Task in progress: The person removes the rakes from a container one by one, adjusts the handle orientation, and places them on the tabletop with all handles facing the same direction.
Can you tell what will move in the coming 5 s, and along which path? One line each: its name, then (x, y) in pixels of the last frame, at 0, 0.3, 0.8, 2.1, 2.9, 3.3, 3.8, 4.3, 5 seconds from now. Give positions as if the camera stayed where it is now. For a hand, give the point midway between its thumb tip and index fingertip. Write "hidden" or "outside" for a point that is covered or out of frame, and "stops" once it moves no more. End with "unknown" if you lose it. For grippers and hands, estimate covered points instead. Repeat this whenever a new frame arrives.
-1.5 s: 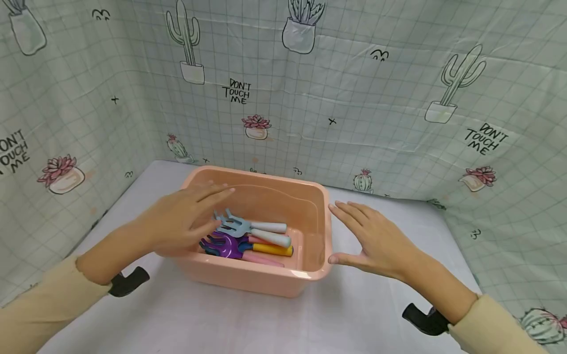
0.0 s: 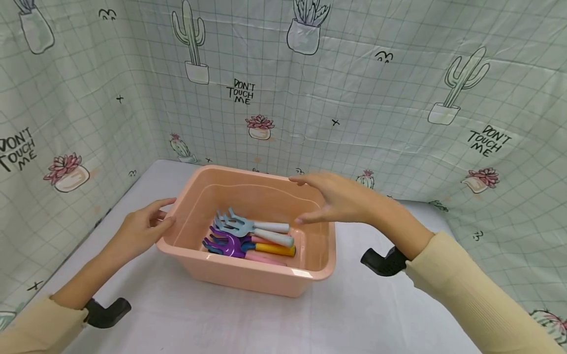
light blue rake with pale mint handle: (256, 232) (256, 232) (256, 232) (256, 232) (256, 232) (256, 232) (256, 232) (254, 227) (251, 214)
right hand: (295, 200) (281, 198) (265, 199) unknown

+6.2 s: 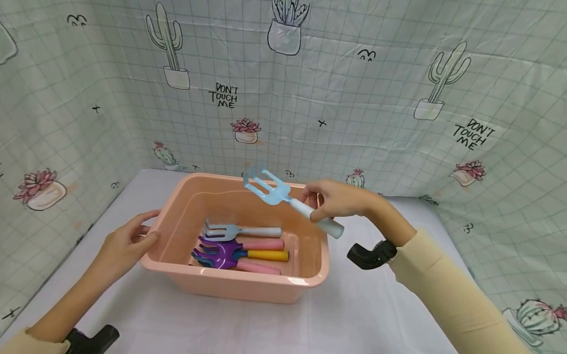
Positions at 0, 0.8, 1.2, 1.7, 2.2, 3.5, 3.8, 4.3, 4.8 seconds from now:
light blue rake with pale mint handle: (292, 203) (351, 216) (351, 232) (338, 256) (332, 258) (326, 273) stops
right hand: (309, 212) (359, 229) (355, 245) (338, 264) (329, 266) (333, 257) (337, 241) (335, 208) (300, 195)

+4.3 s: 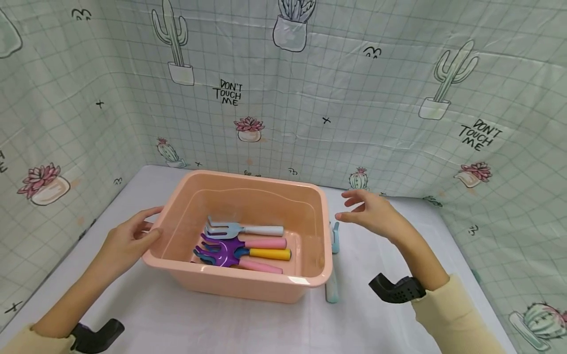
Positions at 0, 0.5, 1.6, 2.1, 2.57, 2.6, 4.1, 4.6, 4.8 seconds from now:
purple rake with pink handle: (239, 263) (239, 263) (239, 263) (239, 263) (240, 266) (240, 266) (242, 258) (245, 253) (248, 251)
right hand: (340, 206) (304, 192) (247, 247) (252, 267) (261, 272) (261, 272) (264, 260) (268, 253) (269, 251)

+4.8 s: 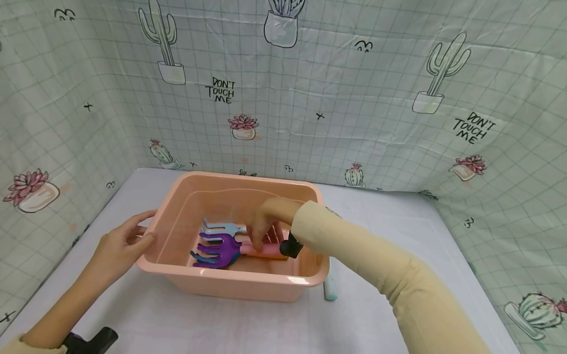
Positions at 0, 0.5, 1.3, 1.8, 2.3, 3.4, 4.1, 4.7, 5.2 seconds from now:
purple rake with pink handle: (242, 249) (252, 240) (282, 221) (313, 208) (349, 216) (360, 250) (354, 258) stops
right hand: (264, 248) (275, 238) (303, 222) (337, 216) (367, 229) (365, 265) (356, 275) stops

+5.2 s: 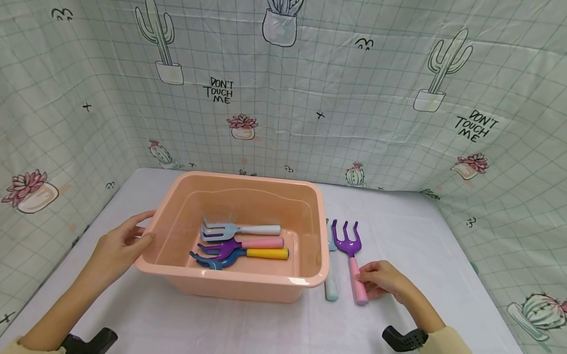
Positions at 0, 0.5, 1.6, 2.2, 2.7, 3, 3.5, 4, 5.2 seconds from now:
right hand: (357, 275) (360, 269) (325, 201) (271, 211) (244, 244) (239, 259) (242, 271) (243, 274) (249, 267)

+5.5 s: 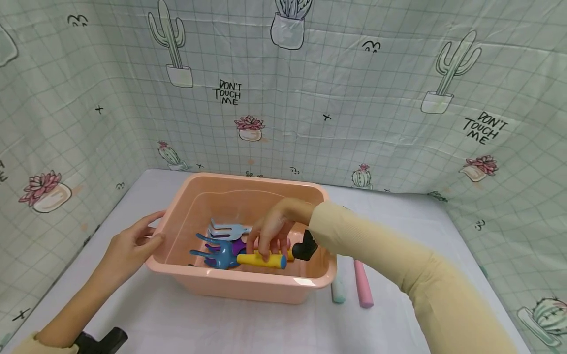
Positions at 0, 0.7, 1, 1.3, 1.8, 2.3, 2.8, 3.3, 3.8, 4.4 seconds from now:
teal blue rake with yellow handle: (238, 259) (255, 232) (270, 220) (297, 219) (347, 224) (379, 241) (386, 257) (385, 262) stops
right hand: (261, 258) (278, 238) (295, 231) (321, 234) (365, 241) (387, 256) (394, 272) (393, 278) stops

